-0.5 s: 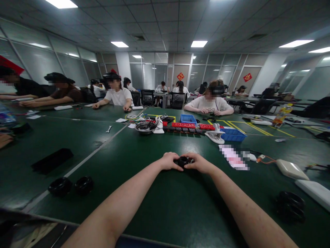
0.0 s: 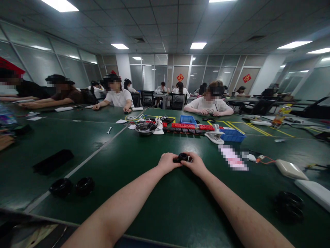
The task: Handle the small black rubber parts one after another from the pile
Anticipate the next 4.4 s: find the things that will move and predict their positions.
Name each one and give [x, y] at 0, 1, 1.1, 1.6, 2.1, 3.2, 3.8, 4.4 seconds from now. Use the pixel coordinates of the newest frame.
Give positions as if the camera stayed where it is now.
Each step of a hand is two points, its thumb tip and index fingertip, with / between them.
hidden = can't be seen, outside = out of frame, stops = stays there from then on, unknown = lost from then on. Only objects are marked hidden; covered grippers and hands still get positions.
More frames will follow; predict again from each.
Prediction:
black rubber ring part: [183, 158] [182, 158] [183, 158] [183, 164] [184, 164] [183, 160] [185, 166] [184, 162]
left hand: [183, 165]/[180, 160] [183, 163]/[179, 159] [183, 164]/[180, 160] [182, 173]/[181, 166] [183, 172]/[183, 163] [186, 169]/[179, 164] [183, 176]/[184, 167] [184, 170]/[181, 153]
right hand: [183, 161]/[183, 154] [181, 160]/[184, 156] [181, 161]/[184, 155] [185, 169]/[181, 159] [187, 170]/[183, 159] [183, 164]/[184, 159] [189, 171]/[182, 161] [187, 166]/[187, 152]

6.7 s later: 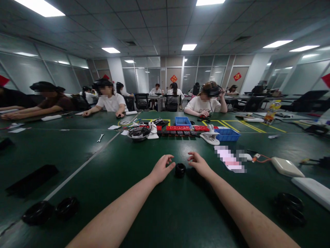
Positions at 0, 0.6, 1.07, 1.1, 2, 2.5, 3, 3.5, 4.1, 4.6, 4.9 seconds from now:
left hand: [175, 162]/[174, 158] [181, 176]/[177, 169] [181, 179]/[176, 172] [182, 179]/[177, 173] [179, 181]/[181, 163] [183, 181]/[184, 169] [183, 175]/[178, 167] [184, 177]/[180, 160] [183, 178]/[183, 166] [184, 174]/[181, 164] [183, 174]/[182, 163]
right hand: [190, 163]/[187, 154] [176, 173]/[184, 167] [179, 175]/[181, 167] [179, 175]/[180, 167] [188, 182]/[182, 164] [184, 183]/[181, 175] [181, 176]/[185, 172] [183, 179]/[181, 162] [183, 180]/[179, 173] [181, 175]/[185, 170] [179, 180]/[181, 162]

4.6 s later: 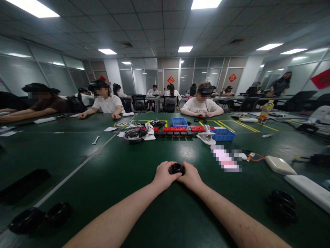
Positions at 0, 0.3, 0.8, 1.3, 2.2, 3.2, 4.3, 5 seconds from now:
right hand: [177, 176]/[181, 171] [175, 181]/[177, 163] [179, 181]/[177, 171] [179, 181]/[177, 174] [175, 178]/[179, 164] [179, 182]/[176, 173] [179, 181]/[176, 170] [178, 181]/[178, 172]

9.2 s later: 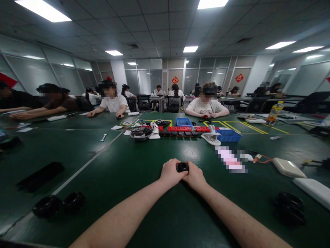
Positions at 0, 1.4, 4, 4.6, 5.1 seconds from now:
right hand: [183, 174]/[184, 167] [183, 181]/[184, 173] [187, 164]/[184, 162] [187, 163]/[184, 163] [184, 170]/[184, 159]

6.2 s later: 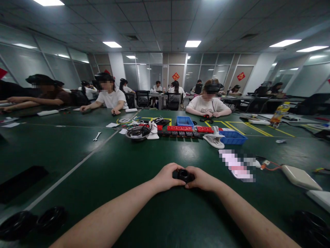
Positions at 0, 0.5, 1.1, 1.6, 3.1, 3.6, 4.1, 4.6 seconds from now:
left hand: [185, 184]/[185, 172] [184, 179]/[179, 169] [183, 182]/[182, 169] [184, 184]/[185, 170] [184, 178]/[182, 168] [183, 185]/[185, 172] stops
right hand: [187, 187]/[182, 178] [179, 181]/[185, 176] [184, 187]/[181, 168] [184, 185]/[179, 172] [179, 182]/[182, 168] [184, 189]/[182, 180] stops

